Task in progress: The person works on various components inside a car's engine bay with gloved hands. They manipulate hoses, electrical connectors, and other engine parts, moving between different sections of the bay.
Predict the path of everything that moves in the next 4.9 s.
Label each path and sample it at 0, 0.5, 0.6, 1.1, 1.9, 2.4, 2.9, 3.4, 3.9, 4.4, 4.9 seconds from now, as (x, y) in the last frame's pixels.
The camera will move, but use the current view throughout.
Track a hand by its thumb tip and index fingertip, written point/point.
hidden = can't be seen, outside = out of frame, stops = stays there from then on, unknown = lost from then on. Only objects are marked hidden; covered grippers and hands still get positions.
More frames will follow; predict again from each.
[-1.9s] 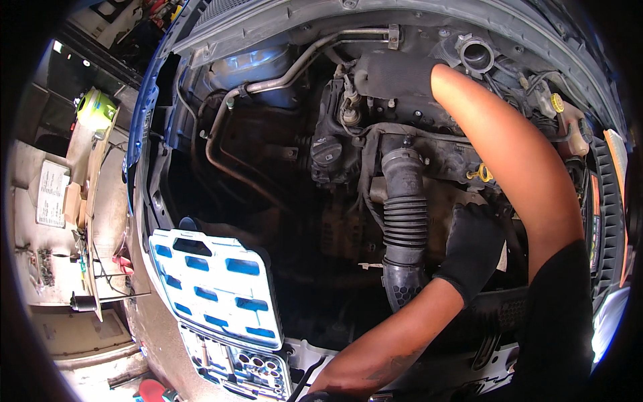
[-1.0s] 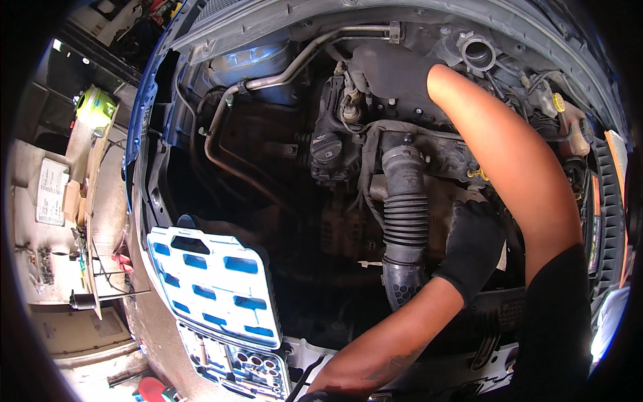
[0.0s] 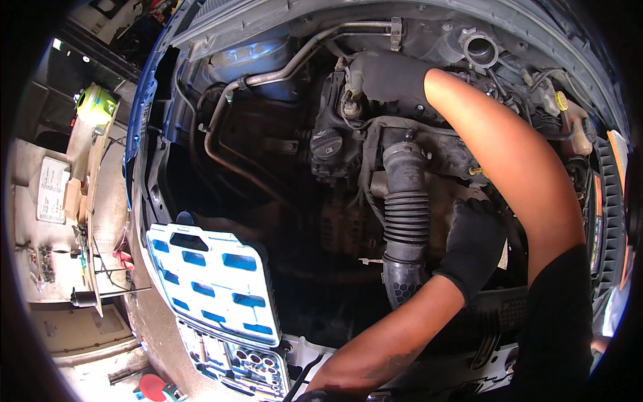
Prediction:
right hand: (363, 88)/(363, 87) (359, 84)/(361, 81) (366, 84)/(371, 79) (368, 85)/(372, 79) (367, 82)/(372, 82) (371, 79)/(370, 72) (371, 87)/(377, 85) (374, 92)/(375, 86) (367, 85)/(372, 80) stops

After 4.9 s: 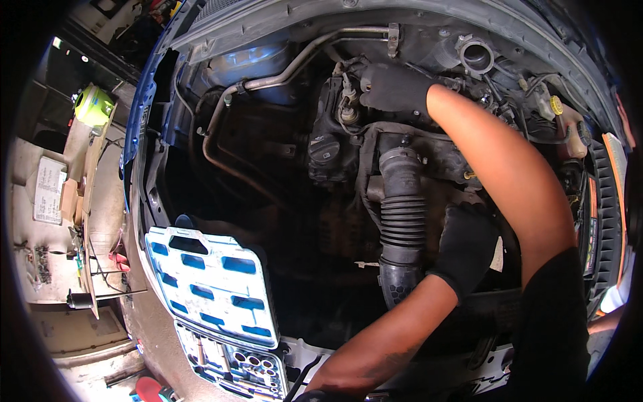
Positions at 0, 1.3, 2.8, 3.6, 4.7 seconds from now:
metal fuel pump: hidden hidden (539, 140) (539, 140) (514, 126)
long extension bar with socket: hidden (438, 399) (390, 400) (390, 400) hidden
left hand: (477, 235)/(476, 229) outside (406, 325)/(401, 313) (396, 329)/(388, 322) (509, 139)/(494, 109)
right hand: (362, 101)/(367, 89) (486, 384)/(477, 381) (509, 150)/(508, 145) (503, 132)/(504, 126) (519, 120)/(511, 122)

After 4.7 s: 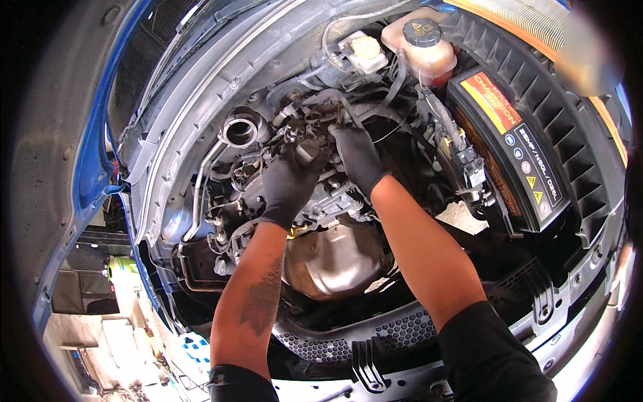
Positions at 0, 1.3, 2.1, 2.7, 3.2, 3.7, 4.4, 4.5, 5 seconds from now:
metal fuel pump: (307, 150) (322, 139) (319, 141) (301, 154) (296, 175) (305, 148) (313, 136) stops
left hand: (324, 157)/(298, 142) (336, 149)/(318, 154) (338, 146)/(327, 157) (291, 161)/(295, 151) (289, 179)/(285, 166) (298, 148)/(298, 135) (299, 115)/(305, 119) (297, 117)/(304, 119) (294, 117)/(302, 119)
right hand: (330, 121)/(329, 128) (326, 142)/(320, 142) (319, 144)/(311, 144) (320, 149)/(317, 145) (318, 175)/(314, 170) (322, 160)/(313, 154) (319, 153)/(318, 153) (317, 158)/(319, 156) (318, 151)/(317, 153)

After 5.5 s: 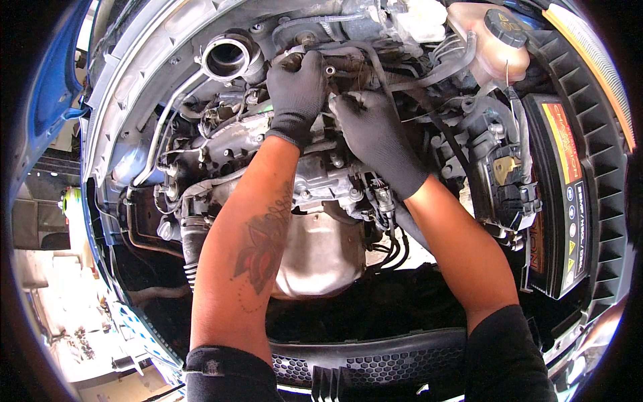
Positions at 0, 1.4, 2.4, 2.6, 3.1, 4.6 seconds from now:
metal fuel pump: (329, 84) (343, 85) (350, 79) (353, 80) (353, 82) (327, 87)
left hand: (314, 55)/(316, 64) (344, 53)/(343, 50) (328, 49)/(333, 61) (330, 49)/(334, 60) (332, 50)/(331, 62) (260, 101)/(249, 98)
right hand: (332, 100)/(334, 114) (337, 101)/(344, 112) (349, 99)/(357, 96) (353, 96)/(362, 95) (353, 96)/(358, 101) (353, 104)/(352, 102)

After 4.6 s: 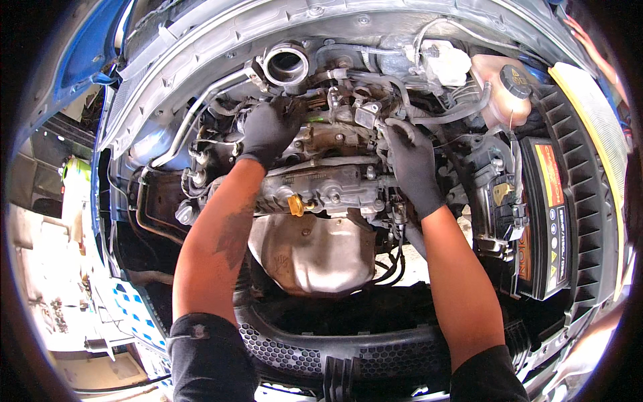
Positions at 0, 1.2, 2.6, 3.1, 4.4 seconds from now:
metal fuel pump: (367, 113) (367, 113) (369, 117) (359, 149) (356, 130)
left hand: (302, 111)/(290, 106) (301, 210)/(278, 190) (352, 127)/(362, 96) (360, 161)/(354, 124) (350, 154)/(337, 124)
right hand: (386, 129)/(384, 127) (407, 132)/(403, 127) (489, 386)/(508, 368) (487, 372)/(505, 357) (486, 372)/(502, 361)

